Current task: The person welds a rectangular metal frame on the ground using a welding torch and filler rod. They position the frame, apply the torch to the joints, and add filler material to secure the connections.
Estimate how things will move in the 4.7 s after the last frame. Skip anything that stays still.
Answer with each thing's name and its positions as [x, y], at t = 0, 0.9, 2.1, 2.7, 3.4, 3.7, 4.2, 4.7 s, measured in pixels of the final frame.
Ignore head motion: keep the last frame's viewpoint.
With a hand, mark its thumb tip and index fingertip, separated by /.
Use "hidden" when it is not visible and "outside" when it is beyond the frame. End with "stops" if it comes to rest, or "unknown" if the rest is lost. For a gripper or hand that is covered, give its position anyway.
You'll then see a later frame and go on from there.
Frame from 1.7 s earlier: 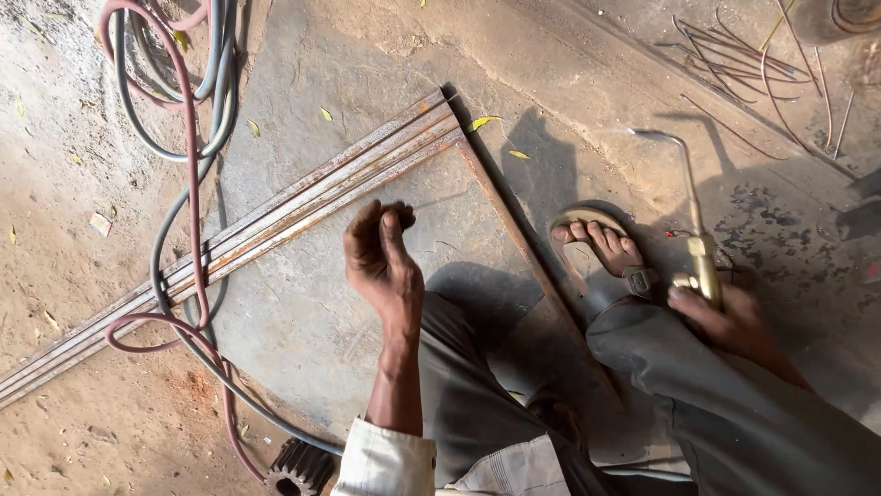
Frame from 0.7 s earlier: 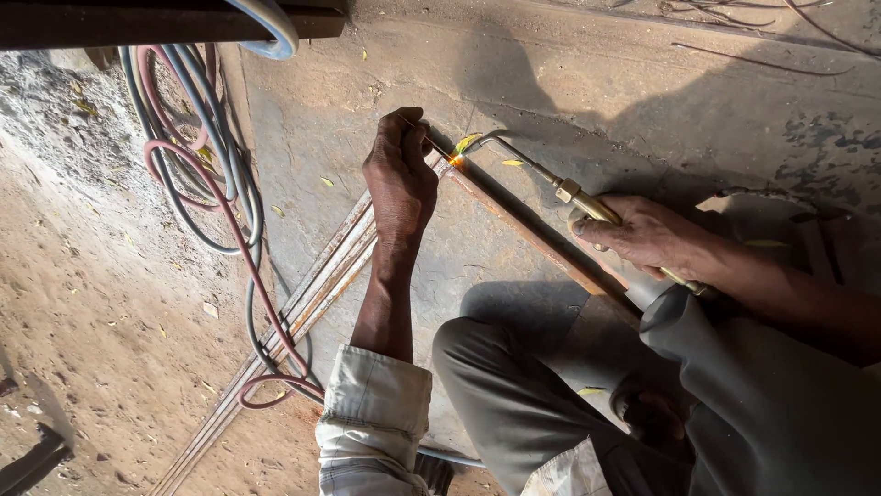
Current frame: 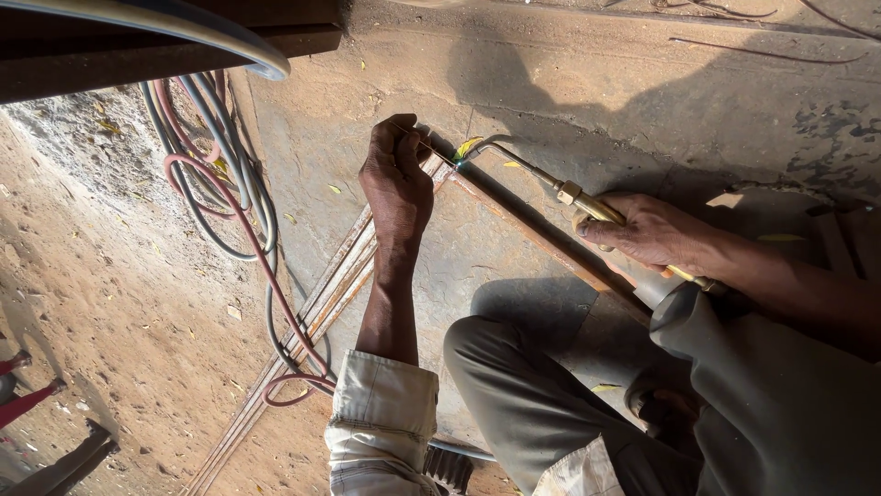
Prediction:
brass gas welding torch: [570, 194] [571, 193] [570, 193] [610, 184] [616, 182] [605, 186] [606, 184] [610, 182]
thin filler rod: [435, 152] [437, 155] [437, 153] [439, 217] [434, 204] stops
left hand: [407, 135]/[415, 121] [416, 135]/[424, 120] [413, 136]/[421, 121] [424, 260]/[419, 254] [430, 239]/[423, 233] [431, 236]/[427, 230] stops
right hand: [574, 231]/[583, 236] [571, 229]/[590, 240] [569, 230]/[581, 233] [616, 222]/[619, 214] [613, 221]/[623, 213] [603, 225]/[607, 216] [607, 224]/[612, 216] [613, 223]/[620, 217]

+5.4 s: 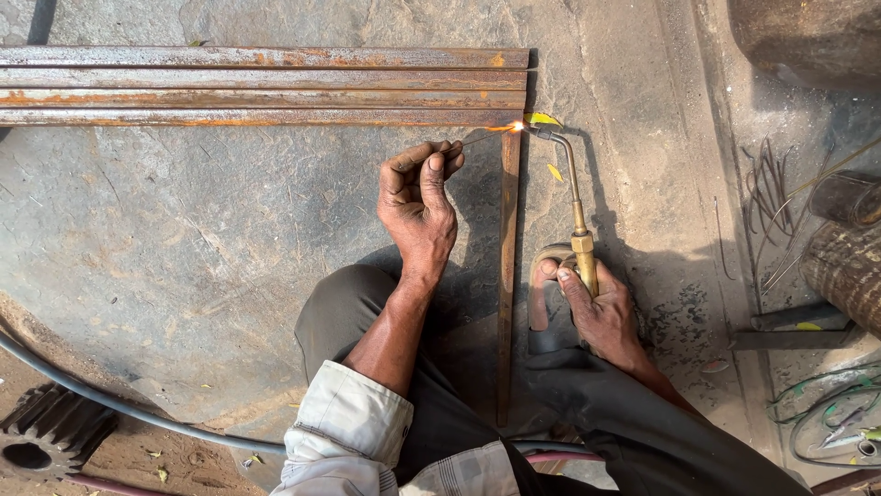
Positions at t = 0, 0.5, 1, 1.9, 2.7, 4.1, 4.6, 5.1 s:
brass gas welding torch: [582, 242] [582, 241] [580, 243] [581, 242] [578, 240] [576, 241] [641, 254] [651, 292]
thin filler rod: [478, 139] [477, 138] [474, 138] [476, 138] hidden [470, 137] [365, 162] [360, 168]
right hand: [563, 273]/[559, 271] [564, 273]/[559, 272] [563, 273]/[557, 269] [565, 275]/[555, 267] [561, 274]/[553, 269] [557, 273]/[550, 264] [616, 288]/[601, 281] [620, 318]/[610, 308]

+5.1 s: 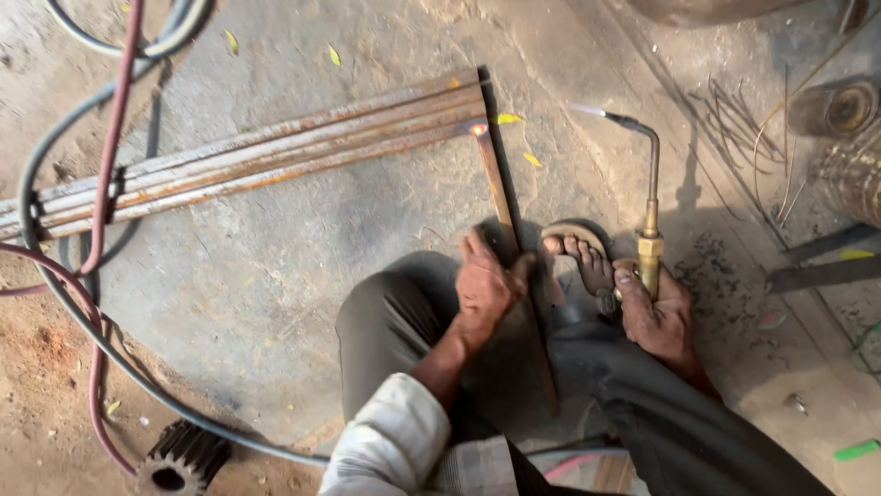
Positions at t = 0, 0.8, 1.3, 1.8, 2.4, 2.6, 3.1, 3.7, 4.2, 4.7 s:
brass gas welding torch: [650, 247] [649, 251] [651, 256] [650, 253] [678, 262] [755, 322] [808, 457] hidden hidden [744, 379]
rusty L-shaped metal frame piece: [518, 266] [509, 267] [513, 274] [515, 274] [519, 276] [506, 272] [470, 277] stops
short rusty metal bar: hidden hidden hidden hidden hidden hidden hidden hidden [566, 443] [533, 353]
left hand: [524, 255]/[463, 220] [522, 260]/[483, 208] [523, 241]/[471, 202] [514, 212]/[475, 181] [508, 216]/[472, 182] [490, 219]/[456, 187] [505, 318]/[478, 303] [626, 341]/[634, 369] [553, 373]/[566, 403] [483, 263]/[477, 262]
right hand: [625, 277]/[617, 271] [625, 281]/[618, 275] [626, 284]/[619, 276] [625, 282]/[617, 275] [655, 294]/[646, 283] [723, 354]/[709, 343] [767, 465]/[765, 445] [729, 415]/[722, 396] [705, 384]/[698, 370] [703, 375]/[697, 363]

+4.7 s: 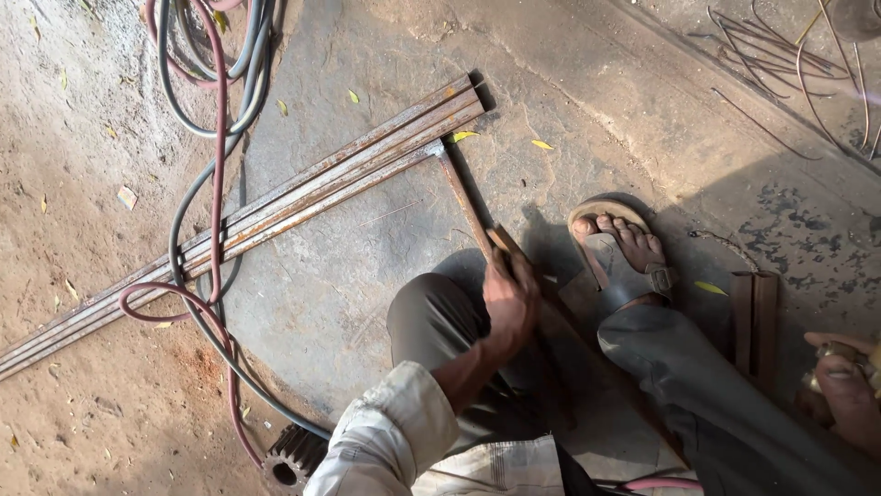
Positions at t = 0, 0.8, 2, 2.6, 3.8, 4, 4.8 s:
brass gas welding torch: [876, 361] [824, 281] [667, 216] [624, 187] [601, 187] [594, 183] [573, 176]
short rusty metal bar: [585, 344] [555, 263] [540, 254] [544, 255] [539, 252] [537, 252] [543, 244]
left hand: [519, 256]/[515, 257] [536, 201]/[479, 169] [523, 191]/[472, 158] [525, 191]/[480, 154] stops
right hand: [811, 359]/[806, 346] [776, 323]/[767, 310] [651, 256]/[644, 250] [612, 224]/[614, 231] [593, 225]/[590, 227] [584, 217]/[580, 220] [559, 205]/[581, 219]

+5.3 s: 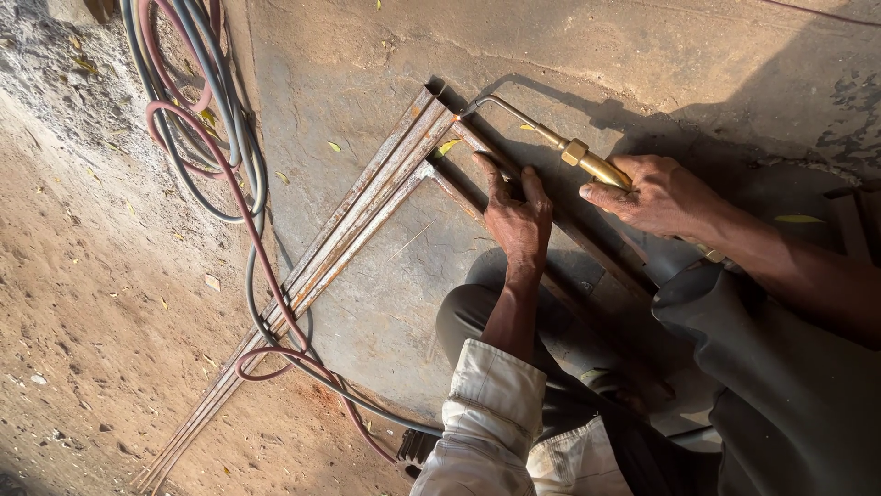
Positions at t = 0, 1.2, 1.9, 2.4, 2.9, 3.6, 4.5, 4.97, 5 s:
brass gas welding torch: [574, 153] [573, 152] [631, 123] [681, 129] [693, 128] [590, 151] [574, 151] stops
thin filler rod: [414, 238] [414, 238] [414, 238] [414, 238] [416, 235] [389, 213] [436, 80] stops
left hand: [529, 172]/[474, 153] [528, 171]/[474, 153] [532, 171]/[471, 155] [399, 267]/[393, 261] [403, 232]/[411, 233] [386, 226]/[400, 204] [436, 83]/[431, 67] stops
right hand: [565, 191]/[600, 191] [555, 186]/[599, 185] [624, 171]/[629, 169] [673, 186]/[675, 190] [679, 189]/[678, 192] [592, 193]/[606, 202] [574, 195]/[588, 200] stops

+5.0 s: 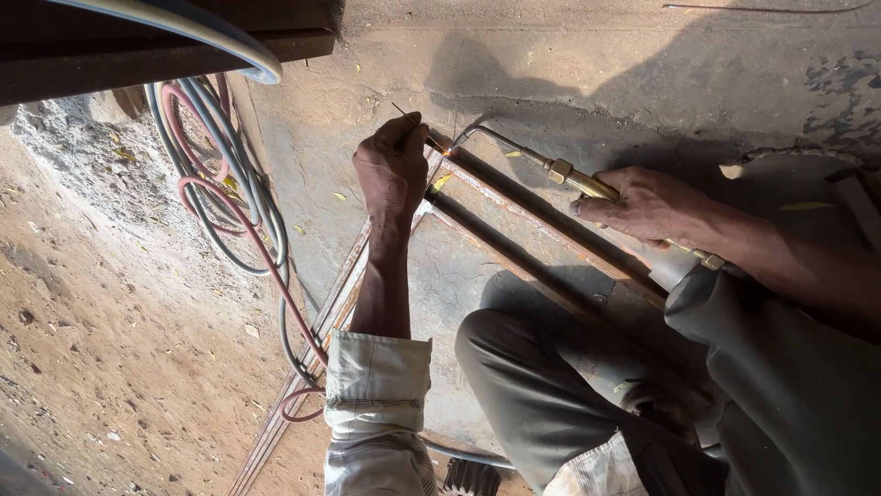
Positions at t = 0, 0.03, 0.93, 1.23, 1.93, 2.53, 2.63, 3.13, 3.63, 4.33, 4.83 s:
brass gas welding torch: [560, 171] [560, 170] [557, 172] [557, 171] [557, 172] [555, 172] [556, 172] [557, 171] [596, 165] [606, 157] [607, 155]
thin filler rod: [420, 128] [420, 127] [421, 129] [421, 129] [422, 128] [421, 128] [421, 129] [379, 159] [430, 200] [432, 185] [433, 184]
left hand: [422, 129]/[418, 115] [422, 129]/[418, 115] [423, 130]/[418, 118] [423, 130]/[418, 118] [424, 131]/[420, 119] [424, 132]/[421, 122] [423, 132]/[419, 121] [396, 163]/[390, 149] [425, 221]/[425, 212] [440, 196]/[439, 188] [442, 196]/[439, 188]
right hand: [566, 213]/[582, 212] [566, 212]/[582, 212] [563, 212]/[584, 212] [562, 212]/[584, 215] [563, 213]/[582, 208] [564, 212]/[585, 205] [563, 212]/[586, 205] [572, 210]/[591, 203] [601, 206]/[615, 196] [614, 200]/[618, 196] [616, 199]/[620, 196]

